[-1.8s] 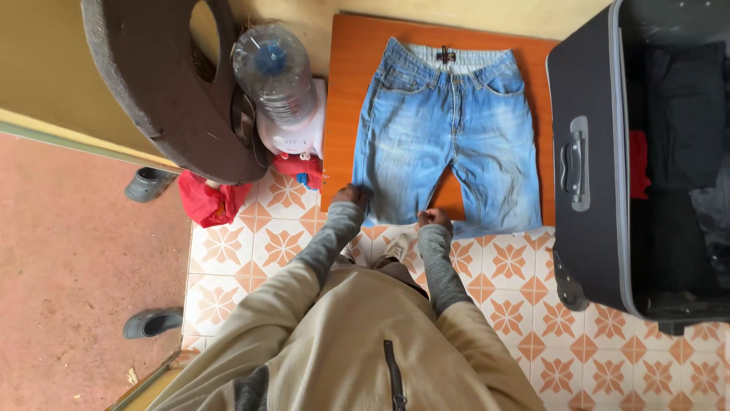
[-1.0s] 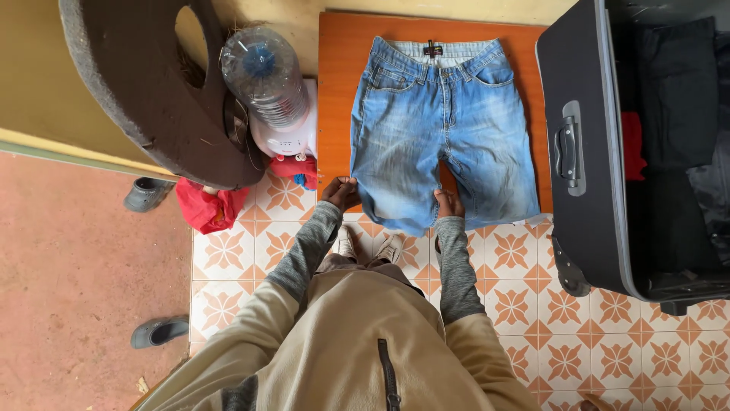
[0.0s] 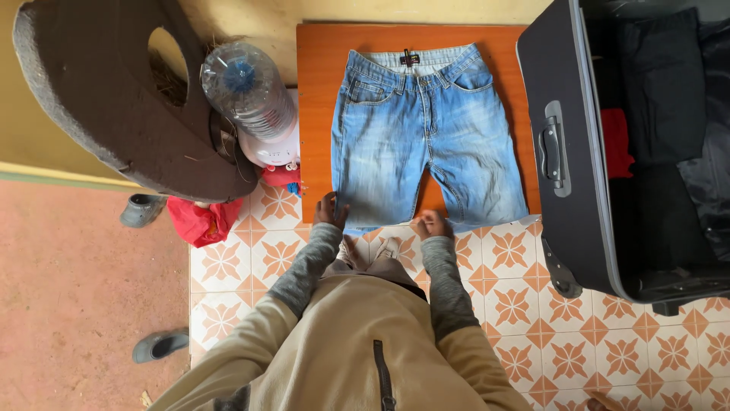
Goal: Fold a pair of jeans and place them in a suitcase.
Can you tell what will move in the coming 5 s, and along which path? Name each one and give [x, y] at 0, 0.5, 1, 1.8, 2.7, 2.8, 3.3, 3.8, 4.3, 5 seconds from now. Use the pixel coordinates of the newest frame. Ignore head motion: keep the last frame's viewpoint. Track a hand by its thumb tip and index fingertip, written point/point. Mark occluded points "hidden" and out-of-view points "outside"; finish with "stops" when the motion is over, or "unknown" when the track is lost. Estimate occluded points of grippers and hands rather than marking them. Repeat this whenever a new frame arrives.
light blue jeans: [424, 137] [422, 126] [433, 144] [417, 169] [425, 174] [424, 173] [430, 168] [411, 179] [409, 185] [398, 214]
left hand: [346, 203]/[332, 190] [340, 190]/[330, 190] [361, 170]/[341, 161] [360, 132]/[338, 123] [360, 133]/[355, 140] [358, 135]/[354, 143] [358, 135]/[349, 148] [395, 171]/[389, 170] [407, 204]/[402, 175] [340, 192]/[347, 181]
right hand: [416, 216]/[425, 208] [453, 196]/[457, 196] [444, 188]/[452, 179] [478, 139]/[507, 125] [491, 128]/[490, 127] [497, 133]/[494, 131] [501, 134]/[507, 134] [433, 171]/[446, 160] [420, 201]/[429, 184] [471, 199]/[467, 185]

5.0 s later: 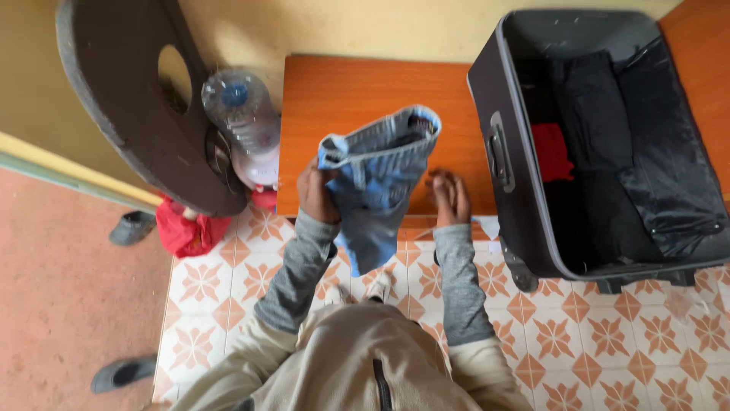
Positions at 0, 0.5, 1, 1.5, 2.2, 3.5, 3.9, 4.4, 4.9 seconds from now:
light blue jeans: [376, 188] [382, 215] [362, 179] [403, 171] [419, 143] [435, 140] [428, 143] [428, 146] [423, 155]
left hand: [329, 170]/[335, 160] [327, 184]/[354, 163] [288, 142]/[301, 111] [362, 142]/[362, 120] [383, 111]/[377, 90] [413, 203]/[414, 181] [400, 188]/[393, 179] [401, 188]/[397, 187] [392, 191]/[386, 193]
right hand: [438, 182]/[435, 174] [419, 204]/[405, 199] [443, 208]/[438, 189] [468, 214]/[465, 198] [477, 188]/[479, 182] [436, 203]/[444, 191] [454, 201]/[467, 196] [467, 196]/[469, 199] [450, 197]/[451, 200]

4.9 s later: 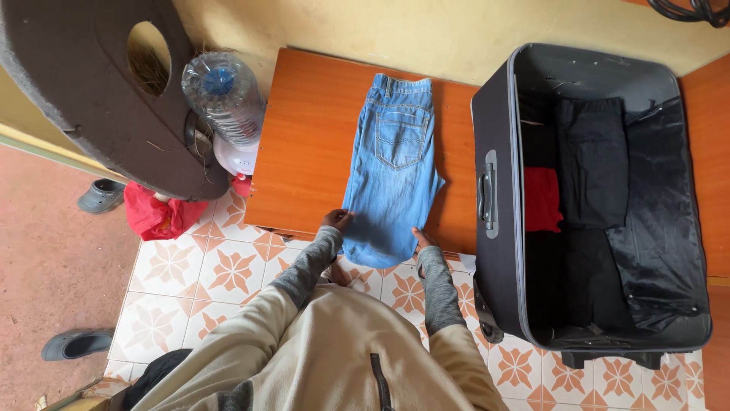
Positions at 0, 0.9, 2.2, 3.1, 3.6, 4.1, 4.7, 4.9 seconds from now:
light blue jeans: [392, 174] [393, 177] [373, 174] [371, 173] [373, 169] [378, 162] [371, 157] [371, 157]
left hand: [353, 209]/[348, 208] [347, 215]/[341, 220] [343, 184]/[338, 190] [343, 145]/[334, 151] [353, 111]/[344, 111] [369, 117]/[361, 97] [384, 156]/[377, 122] [380, 155]/[371, 121]
right hand: [412, 225]/[415, 225] [420, 225]/[418, 230] [416, 205]/[414, 214] [423, 199]/[424, 204] [423, 196]/[426, 203] [424, 192]/[426, 200] [399, 156]/[412, 134] [388, 154]/[397, 130]

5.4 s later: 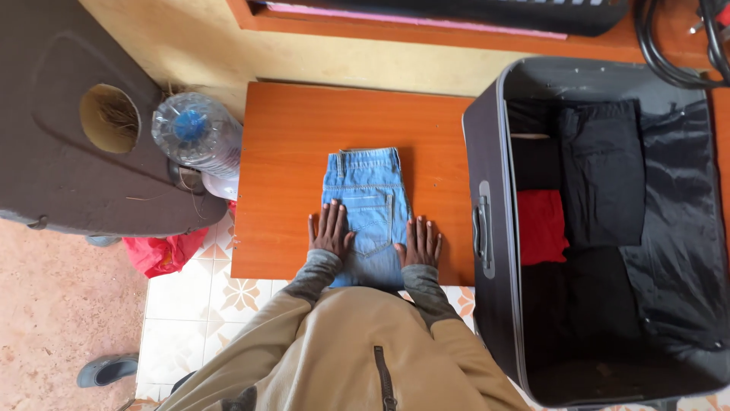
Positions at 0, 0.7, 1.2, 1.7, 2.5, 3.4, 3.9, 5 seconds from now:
light blue jeans: [367, 223] [367, 223] [371, 231] [366, 241] [387, 274] [383, 304] [368, 261] [365, 224]
left hand: [354, 233]/[342, 206] [342, 241]/[324, 213] [337, 266]/[322, 255] [329, 262]/[324, 259] [321, 271]/[296, 227] [336, 358]/[342, 337] [352, 309]/[382, 294] [297, 227]/[310, 231]
right hand: [395, 244]/[412, 219] [401, 246]/[422, 226] [414, 272]/[430, 265] [415, 283]/[422, 274] [469, 254]/[475, 240] [392, 270]/[383, 268] [389, 263]/[381, 251] [430, 263]/[433, 263]

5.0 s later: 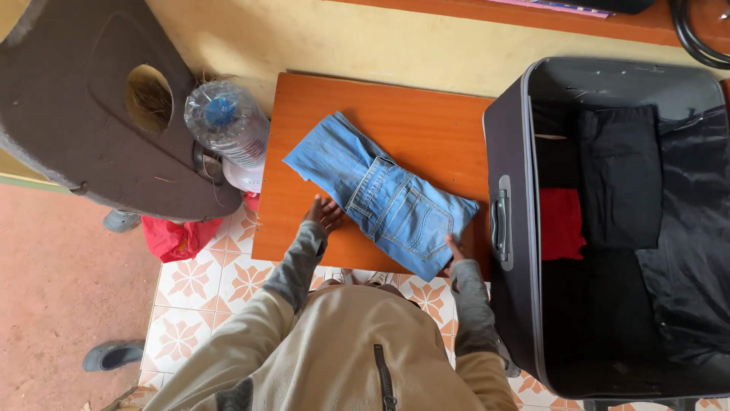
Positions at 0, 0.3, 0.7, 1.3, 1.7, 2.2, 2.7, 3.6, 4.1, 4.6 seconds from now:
light blue jeans: [382, 200] [382, 197] [382, 199] [384, 200] [392, 222] stops
left hand: [318, 197]/[329, 203] [363, 214]/[337, 200] [361, 220]/[347, 213] [356, 206]/[344, 203] [376, 255]/[374, 256] [368, 203]/[369, 202] [382, 199]/[380, 187] [389, 196]/[384, 180] [385, 201]/[380, 199] [378, 197]/[375, 190]
right hand: [445, 237]/[446, 240] [433, 231]/[438, 231] [433, 236]/[441, 238] [458, 214]/[467, 206] [463, 204]/[484, 194] [425, 233]/[435, 215] [427, 232]/[436, 214] [439, 220]/[436, 215] [439, 222]/[439, 219] [429, 216]/[428, 196]

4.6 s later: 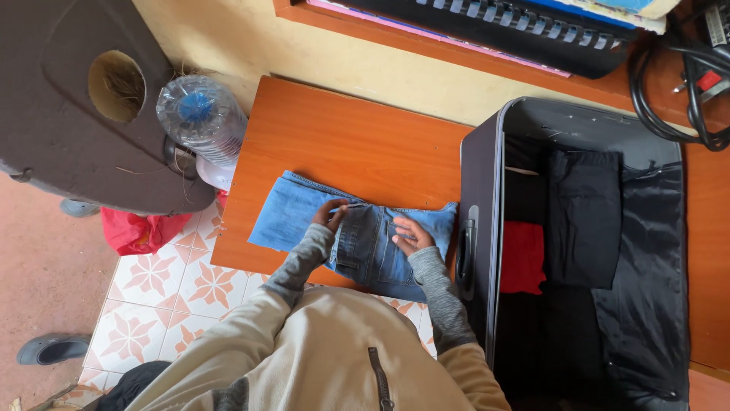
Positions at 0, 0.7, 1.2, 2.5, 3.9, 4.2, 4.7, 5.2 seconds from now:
light blue jeans: [359, 236] [360, 229] [354, 229] [349, 218] [369, 234] [369, 237] [344, 238] [341, 228]
left hand: [348, 210]/[347, 202] [364, 229]/[357, 208] [341, 211]/[336, 202] [359, 241]/[359, 209] [305, 244]/[309, 246] [300, 240]/[311, 243] [247, 217]/[257, 212] [269, 234]/[271, 233]
right hand: [395, 239]/[398, 218] [387, 248]/[390, 234] [400, 248]/[408, 236] [385, 244]/[407, 224] [320, 242]/[327, 222] [323, 247]/[328, 236] [308, 255]/[318, 244] [314, 226]/[315, 218]

